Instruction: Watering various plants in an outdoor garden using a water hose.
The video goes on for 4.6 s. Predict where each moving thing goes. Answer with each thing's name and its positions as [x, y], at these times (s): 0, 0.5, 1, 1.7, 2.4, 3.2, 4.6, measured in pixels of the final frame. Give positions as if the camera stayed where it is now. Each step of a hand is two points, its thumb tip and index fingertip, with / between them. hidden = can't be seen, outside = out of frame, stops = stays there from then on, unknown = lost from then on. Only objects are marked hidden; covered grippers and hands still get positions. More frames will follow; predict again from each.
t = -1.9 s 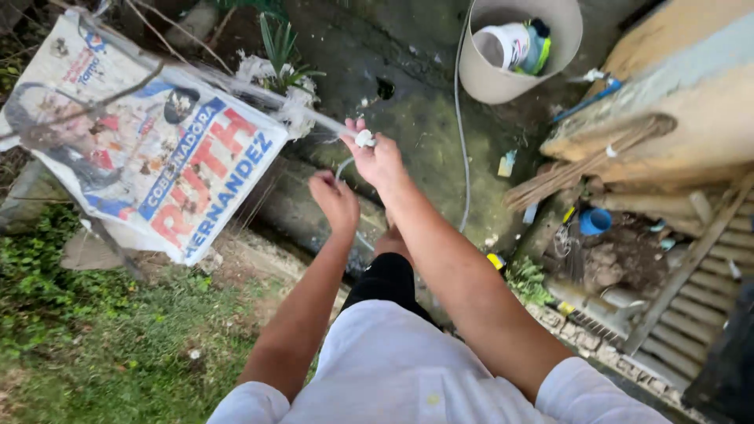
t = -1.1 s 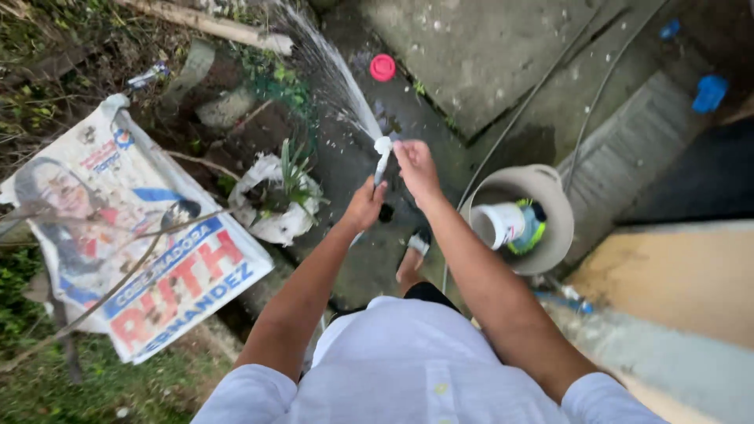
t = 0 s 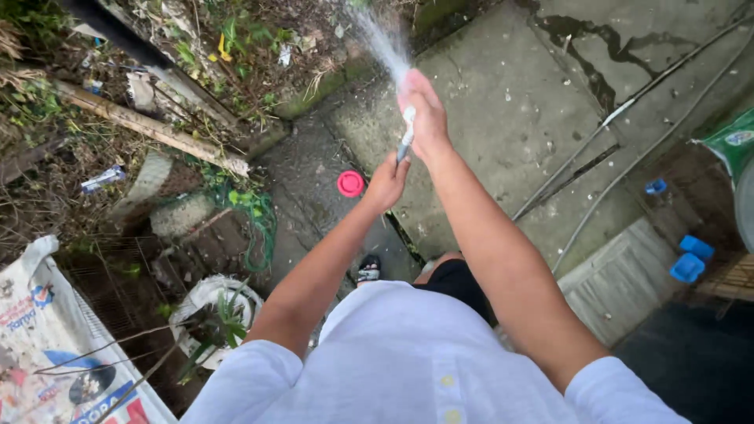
grey garden hose with white nozzle: [404, 146] [483, 32] outside outside outside outside outside
left hand: [409, 160]/[402, 162] [488, 47]/[479, 54] outside outside outside outside outside
right hand: [412, 94]/[412, 72] outside outside outside outside outside outside

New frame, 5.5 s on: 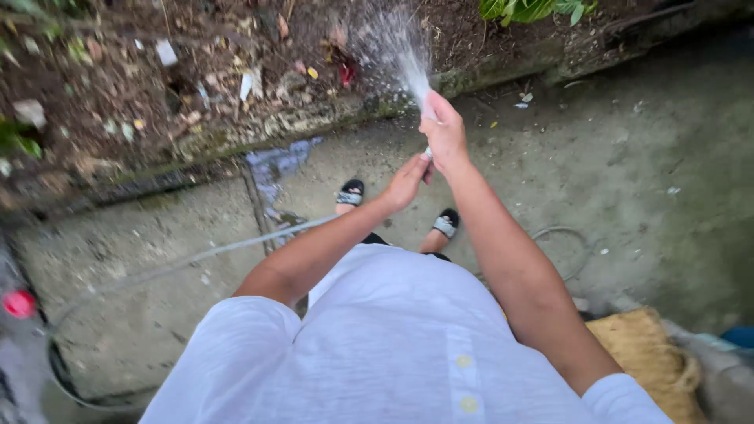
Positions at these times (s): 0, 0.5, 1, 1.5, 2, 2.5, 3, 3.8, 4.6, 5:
grey garden hose with white nozzle: [428, 153] [386, 179] [364, 174] [494, 154] [663, 122] [641, 125] [634, 101] [647, 85] [704, 80] [719, 81]
left hand: [424, 157]/[431, 171] [389, 184]/[401, 190] [372, 187]/[367, 183] [467, 174]/[460, 170] [629, 150]/[608, 157] [614, 154]/[602, 162] [622, 122]/[605, 135] [648, 95]/[636, 99] [709, 93]/[691, 94] [724, 91]/[703, 94]
right hand: [422, 123]/[426, 93] [358, 160]/[341, 131] [341, 133]/[330, 103] [540, 105]/[555, 73] [748, 40]/[753, 13] [692, 61]/[693, 27] [662, 50]/[672, 14] [662, 43]/[673, 8] [714, 40]/[714, 1] [730, 43]/[721, 6]

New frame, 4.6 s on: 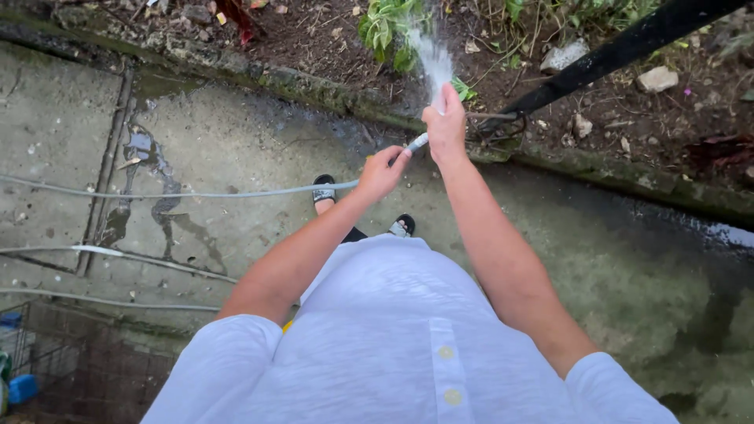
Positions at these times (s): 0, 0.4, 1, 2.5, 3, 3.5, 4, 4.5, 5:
grey garden hose with white nozzle: [416, 144] [426, 150] [415, 157] [693, 301] [685, 288] [750, 293] outside outside outside
left hand: [408, 154]/[407, 153] [420, 158]/[418, 158] [410, 166]/[407, 171] [680, 308]/[661, 309] [673, 295]/[663, 292] [742, 298]/[734, 296] [749, 285]/[736, 288] outside outside
right hand: [425, 109]/[444, 80] [433, 116]/[444, 85] [426, 118]/[442, 89] [736, 276]/outside [720, 256]/[733, 237] outside outside outside outside

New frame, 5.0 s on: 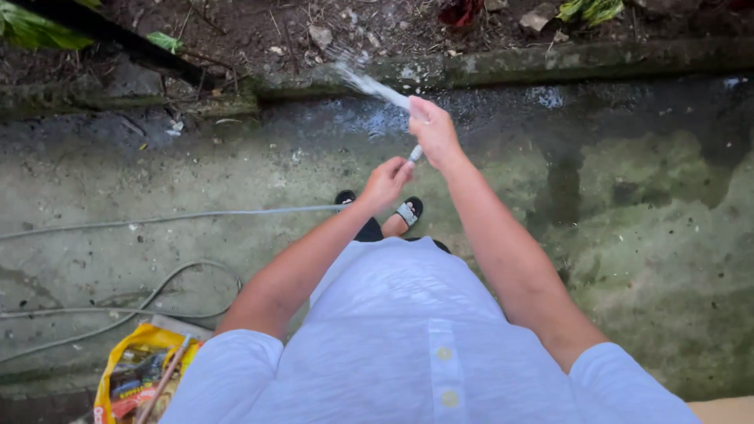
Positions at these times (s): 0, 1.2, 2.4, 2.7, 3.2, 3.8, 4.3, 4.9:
grey garden hose with white nozzle: [415, 155] [311, 140] [520, 146] [603, 154] [644, 156] outside outside outside
left hand: [411, 166]/[411, 170] [312, 150]/[318, 150] [519, 154]/[510, 159] [602, 162]/[590, 160] [646, 163]/[632, 165] outside outside outside
right hand: [413, 122]/[412, 98] [291, 111]/[285, 71] [530, 114]/[537, 85] [629, 123]/[649, 93] [670, 125]/[689, 100] outside outside outside

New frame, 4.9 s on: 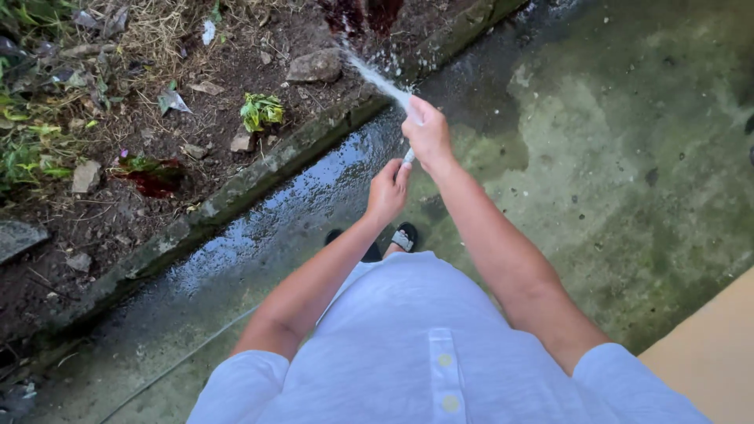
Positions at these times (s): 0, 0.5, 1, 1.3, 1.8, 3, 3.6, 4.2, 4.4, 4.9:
grey garden hose with white nozzle: [409, 158] [493, 68] [501, 85] [553, 57] [571, 62] outside outside outside outside outside
left hand: [408, 164]/[407, 166] [494, 73]/[492, 68] [502, 88]/[499, 92] [557, 59]/[551, 64] [577, 65]/[570, 71] outside outside outside outside outside
right hand: [406, 121]/[410, 95] [506, 24]/outside [514, 46]/[531, 21] [568, 19]/outside [578, 22]/outside outside outside outside outside outside

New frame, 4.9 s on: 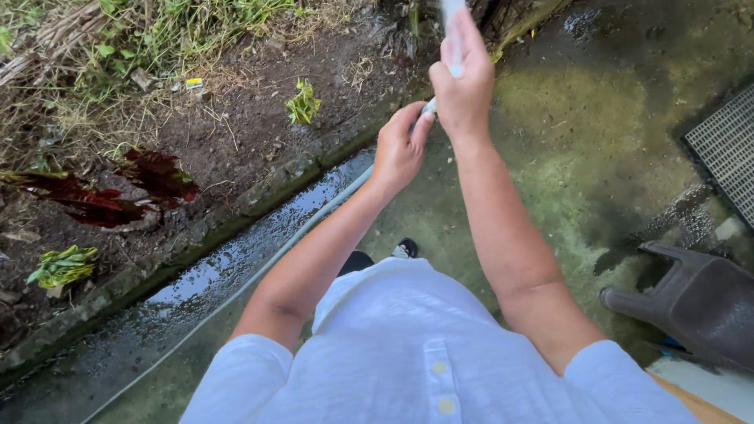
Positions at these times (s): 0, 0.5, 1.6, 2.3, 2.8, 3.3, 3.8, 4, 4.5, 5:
grey garden hose with white nozzle: [428, 108] [393, 159] [366, 166] [352, 161] [347, 157] [346, 153] [347, 170] [351, 183] [363, 190] [369, 194]
left hand: [429, 114]/[427, 105] [393, 164]/[395, 163] [365, 171]/[371, 168] [352, 163]/[357, 158] [348, 160]/[352, 152] [347, 156]/[355, 147] [346, 171]/[353, 166] [350, 185]/[357, 183] [360, 193]/[364, 194] [366, 200]/[371, 198]
right hand: [438, 69]/[457, 16] [394, 123]/[409, 93] [370, 129]/[389, 97] [356, 125]/[374, 91] [348, 121]/[364, 87] [350, 115]/[368, 75] [350, 131]/[369, 102] [354, 147]/[369, 122] [365, 157]/[383, 135] [374, 164]/[389, 144]

